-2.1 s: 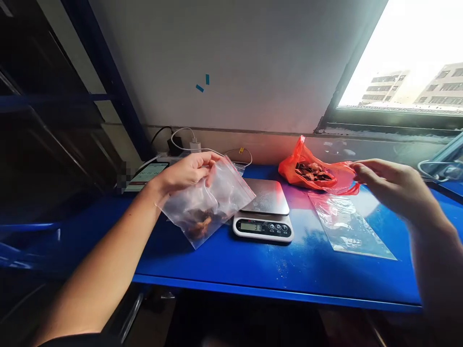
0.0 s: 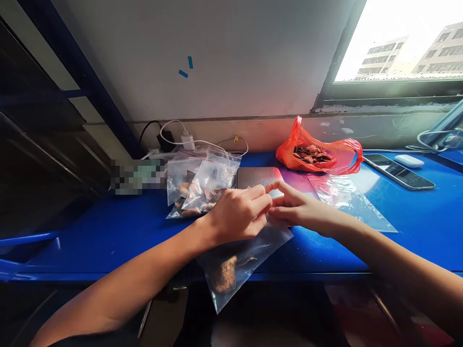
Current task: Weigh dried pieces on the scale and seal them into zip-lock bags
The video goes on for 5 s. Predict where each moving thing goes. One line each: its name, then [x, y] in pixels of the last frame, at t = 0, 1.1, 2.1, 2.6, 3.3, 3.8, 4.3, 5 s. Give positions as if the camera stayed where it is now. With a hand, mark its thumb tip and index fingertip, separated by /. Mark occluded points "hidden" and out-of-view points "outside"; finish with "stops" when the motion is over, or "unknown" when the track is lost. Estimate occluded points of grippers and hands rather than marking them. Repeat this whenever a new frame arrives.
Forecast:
clear zip-lock bag with red seal: [239, 253] [242, 229] [307, 139] [332, 147] [336, 107] [293, 152] [268, 226] [264, 261]
left hand: [263, 212]/[264, 213] [246, 188]/[247, 188] [233, 159]/[224, 140] [244, 178]/[251, 162] [246, 188]/[258, 179] [251, 168]/[250, 157] [256, 185]/[254, 195] [264, 201]/[266, 205]
right hand: [266, 214]/[266, 200] [272, 195]/[284, 213] [320, 165]/[324, 164] [359, 146]/[354, 139] [366, 79]/[359, 73] [333, 142]/[338, 129] [283, 181]/[285, 193] [274, 202]/[277, 210]

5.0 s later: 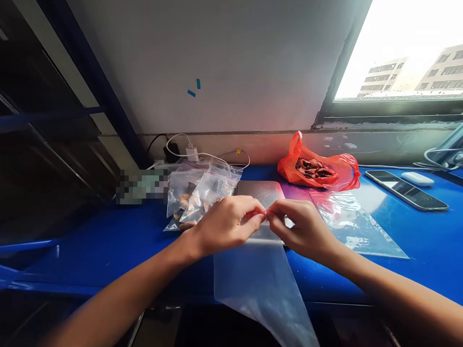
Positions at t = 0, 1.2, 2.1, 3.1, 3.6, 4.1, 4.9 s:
clear zip-lock bag with red seal: [260, 284] [282, 257] [357, 231] stops
clear zip-lock bag for tan pieces: [211, 190] [211, 190] [204, 191] [240, 254] [250, 242] [245, 246] [246, 271]
left hand: [262, 218]/[264, 222] [253, 202]/[248, 213] [197, 172]/[203, 158] [250, 207]/[261, 205] [254, 209]/[262, 201] [265, 228]/[270, 229] [267, 234]/[266, 242]
right hand: [273, 219]/[275, 228] [296, 196]/[296, 205] unknown

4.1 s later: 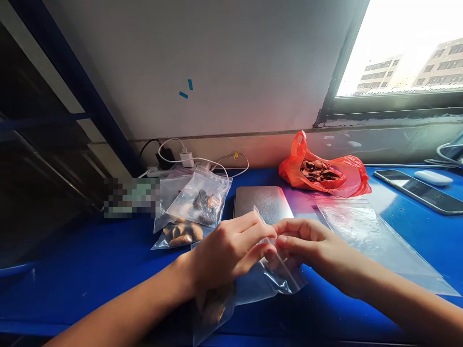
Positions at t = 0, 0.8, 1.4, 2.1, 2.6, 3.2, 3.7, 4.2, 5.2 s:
clear zip-lock bag for tan pieces: [245, 278] [246, 312] [244, 320] [259, 257] [277, 186] [361, 169] [337, 139] [365, 137] [261, 324]
left hand: [269, 246]/[274, 246] [272, 253]/[271, 261] [272, 248]/[275, 254] [232, 198]/[229, 201] [229, 194]/[228, 185] [245, 213]/[251, 201] [239, 212]/[246, 203] [256, 222]/[258, 196] [268, 240]/[268, 238]
right hand: [272, 245]/[267, 242] [281, 259]/[288, 244] [279, 258]/[284, 264] [309, 198]/[305, 192] [303, 209]/[288, 206] [387, 183]/[383, 169] [333, 120]/[346, 120] [447, 113]/[404, 121] [274, 241]/[291, 258]

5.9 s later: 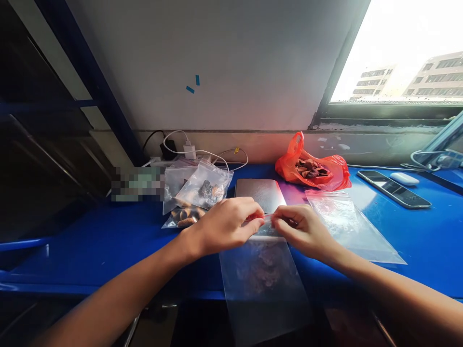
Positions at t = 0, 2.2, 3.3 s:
clear zip-lock bag for tan pieces: [262, 280] [352, 224] [352, 224]
clear zip-lock bag for dark pieces: [204, 186] [202, 194] [242, 239]
left hand: [262, 221]/[262, 223] [186, 185]/[198, 184] [248, 219]/[259, 219]

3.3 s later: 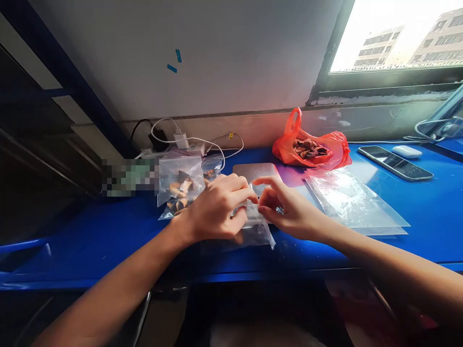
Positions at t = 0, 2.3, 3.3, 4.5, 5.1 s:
clear zip-lock bag for dark pieces: [239, 227] [249, 179] [384, 138] [329, 71] [240, 214]
left hand: [244, 206]/[256, 205] [224, 164]/[221, 159] [246, 189]/[242, 161] [259, 204]/[259, 177] [219, 170]/[216, 178]
right hand: [262, 211]/[254, 189] [304, 285]/[314, 294] [392, 157]/[407, 144] [363, 103]/[349, 111] [308, 172]/[274, 203]

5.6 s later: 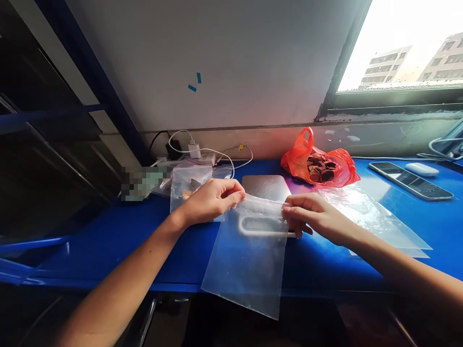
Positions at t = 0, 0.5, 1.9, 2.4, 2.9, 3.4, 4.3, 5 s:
clear zip-lock bag for dark pieces: [248, 253] [246, 276] [380, 222] [364, 225] [378, 218] stops
clear zip-lock bag of mixed dried pieces: [188, 185] [188, 185] [188, 185] [194, 187] [190, 191] [248, 241] [241, 252] [245, 250]
left hand: [246, 196]/[242, 204] [265, 218]/[264, 219] [177, 159]/[175, 162] [187, 171]/[182, 164] [188, 166]/[193, 159] [247, 192]/[261, 187] [259, 209]/[263, 209] [248, 201]/[251, 205]
right hand: [281, 215]/[291, 226] [281, 224]/[284, 233] [381, 191]/[386, 186] [349, 202]/[341, 193] [297, 176]/[293, 173] [268, 206]/[259, 211] [268, 214]/[266, 209] [263, 220]/[262, 209]

